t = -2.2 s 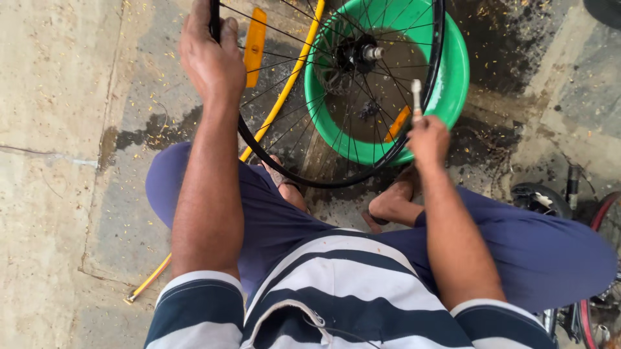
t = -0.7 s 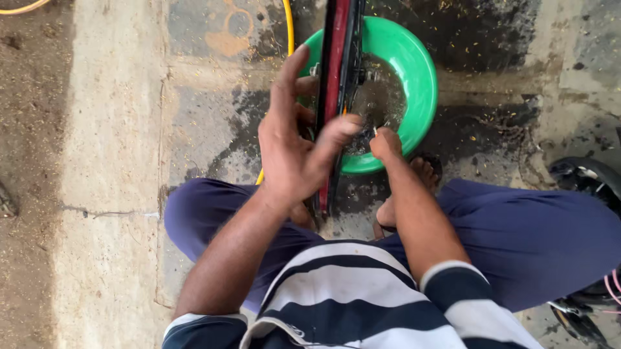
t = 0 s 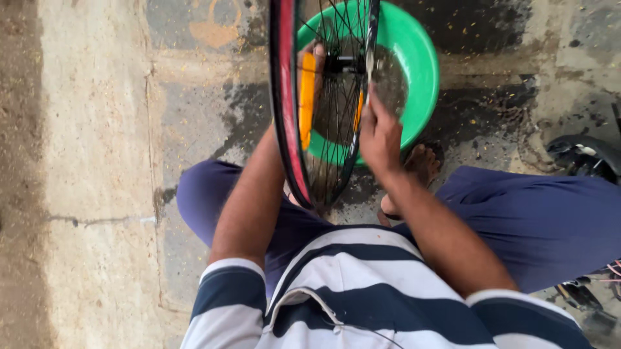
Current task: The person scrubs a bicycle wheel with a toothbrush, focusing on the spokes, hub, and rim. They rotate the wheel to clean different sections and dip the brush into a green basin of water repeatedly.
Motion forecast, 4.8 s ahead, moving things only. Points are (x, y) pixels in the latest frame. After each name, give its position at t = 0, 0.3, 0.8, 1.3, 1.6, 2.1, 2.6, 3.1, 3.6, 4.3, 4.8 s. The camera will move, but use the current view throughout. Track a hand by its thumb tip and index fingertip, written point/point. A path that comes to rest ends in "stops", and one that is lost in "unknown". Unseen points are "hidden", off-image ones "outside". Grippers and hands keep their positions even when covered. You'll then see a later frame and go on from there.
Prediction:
black bicycle wheel with red rim tape and orange reflectors: (325, 68) (344, 69) (331, 63) (337, 66) (334, 68) (339, 68) (331, 64) (338, 65) (337, 67) (344, 63) (352, 68)
white and orange toothbrush: (370, 78) (381, 83) (376, 77) (384, 103) (386, 114) (384, 77) (382, 79) (380, 94) (384, 115) (385, 78) (384, 85)
left hand: (320, 49)/(322, 45) (327, 54)/(330, 40) (320, 52)/(333, 50) (315, 53)/(327, 59) (311, 57)/(321, 66) (332, 58)/(334, 58) (315, 42)/(326, 40) (321, 49)/(330, 52) (326, 61)/(331, 64) (335, 51)/(335, 42) (331, 44)/(333, 40)
right hand: (369, 100)/(374, 75) (379, 103)/(388, 75) (372, 115)/(381, 89) (382, 119)/(384, 98) (384, 119)/(384, 113) (383, 104)/(384, 84) (380, 111)/(383, 90) (382, 116)/(385, 98) (389, 123)/(387, 118) (386, 92)/(386, 80) (383, 115)/(382, 106)

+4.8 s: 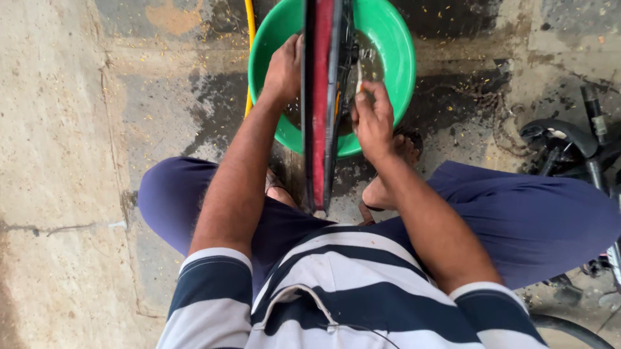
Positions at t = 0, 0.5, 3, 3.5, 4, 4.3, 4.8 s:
black bicycle wheel with red rim tape and orange reflectors: (325, 62) (322, 58) hidden hidden (288, 80) (297, 61) (317, 76)
white and orange toothbrush: (359, 80) (353, 97) (337, 119) (340, 208) (356, 117) (353, 102) hidden
left hand: (302, 37)/(304, 33) (298, 43)/(306, 45) unknown
right hand: (359, 112)/(358, 102) (353, 108)/(350, 100) (352, 135)/(350, 128) (384, 246)/(365, 220) (366, 124)/(364, 121) (360, 115)/(359, 113) (347, 117)/(349, 109)

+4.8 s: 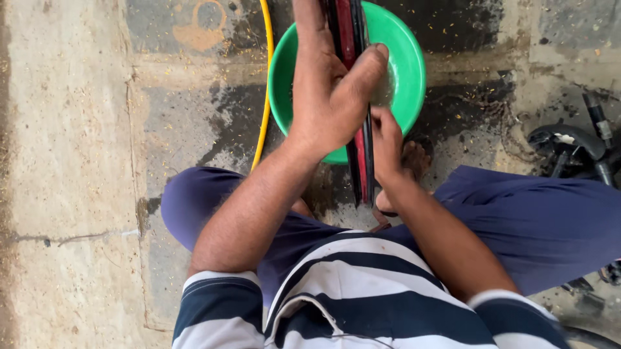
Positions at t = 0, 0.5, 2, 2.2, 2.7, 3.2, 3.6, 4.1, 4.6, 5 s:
black bicycle wheel with red rim tape and orange reflectors: (354, 66) (358, 72) (367, 68) (371, 73) (372, 79) (365, 75) (368, 72) (372, 76) (377, 66) (366, 69)
white and orange toothbrush: hidden hidden hidden hidden hidden (369, 112) (368, 132) hidden hidden hidden
left hand: (373, 46)/outside (383, 49)/(360, 4) (399, 52)/(376, 18) (397, 53)/(375, 21) (398, 46)/(382, 40) (399, 121)/(341, 49) (391, 78)/(362, 16) (398, 69)/(380, 20) (419, 60)/outside (427, 58)/outside
right hand: (365, 121)/(367, 114) (387, 100)/(373, 106) (371, 121)/(367, 117) (374, 121)/(367, 118) (371, 116)/(364, 108) (368, 136)/(375, 123) (375, 136)/(378, 137) (358, 160)/(354, 161) (361, 122)/(358, 116) (353, 145)/(350, 141)

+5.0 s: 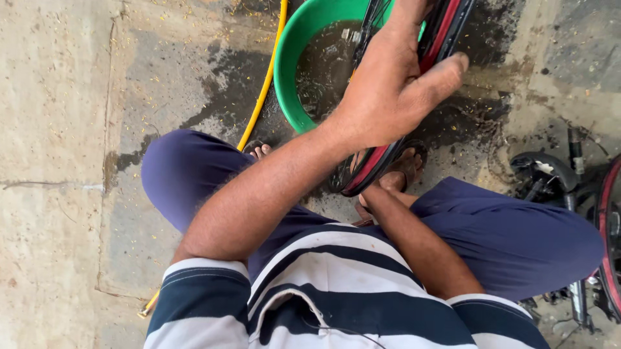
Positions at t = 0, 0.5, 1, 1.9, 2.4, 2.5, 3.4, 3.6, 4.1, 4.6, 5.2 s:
black bicycle wheel with red rim tape and orange reflectors: (403, 58) (406, 60) (410, 65) (406, 70) (406, 66) (402, 67) (388, 53) (394, 62) (395, 59) (398, 51) (402, 63)
left hand: (468, 61)/outside (448, 73)/(436, 6) (455, 70)/outside (433, 75)/(422, 2) (443, 61)/outside (441, 63)/outside (431, 37)/outside (447, 41)/(440, 3) (446, 32)/outside (454, 49)/outside (448, 52)/(443, 2)
right hand: (350, 138)/(347, 133) (358, 124)/(354, 119) (357, 116)/(352, 111) (365, 117)/(359, 112) (370, 117)/(363, 111) (372, 119)/(363, 121) (368, 152)/(366, 148) (357, 141)/(355, 139) (366, 123)/(359, 122) (357, 115)/(349, 112) (357, 111)/(351, 106)

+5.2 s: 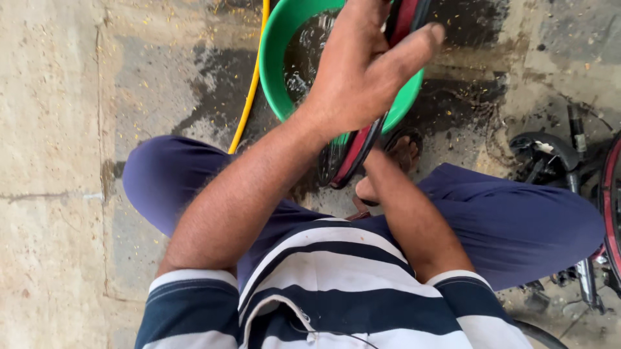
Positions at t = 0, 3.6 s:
black bicycle wheel with red rim tape and orange reflectors: (380, 52) (363, 57)
left hand: (426, 38)/outside (409, 11)/outside
right hand: (348, 103)/(342, 98) (369, 102)/(353, 108)

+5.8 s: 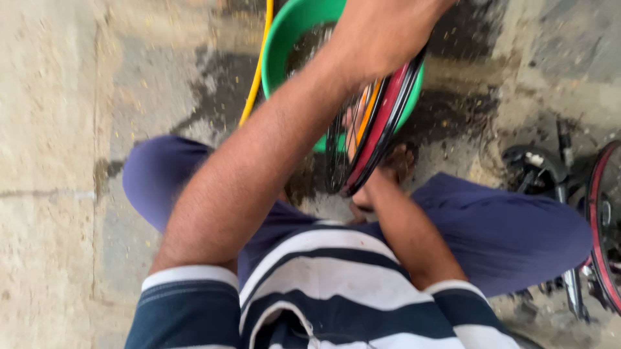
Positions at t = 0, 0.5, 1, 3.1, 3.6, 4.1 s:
black bicycle wheel with red rim tape and orange reflectors: hidden (370, 48) (363, 60) (369, 63) (367, 64) (365, 66)
white and orange toothbrush: hidden (372, 110) (362, 145) hidden (370, 89) hidden
right hand: (352, 116)/(340, 113) (369, 131)/(373, 129) (365, 152)/(362, 148) (366, 110)/(352, 111) (364, 101)/(353, 107) (371, 138)/(369, 134)

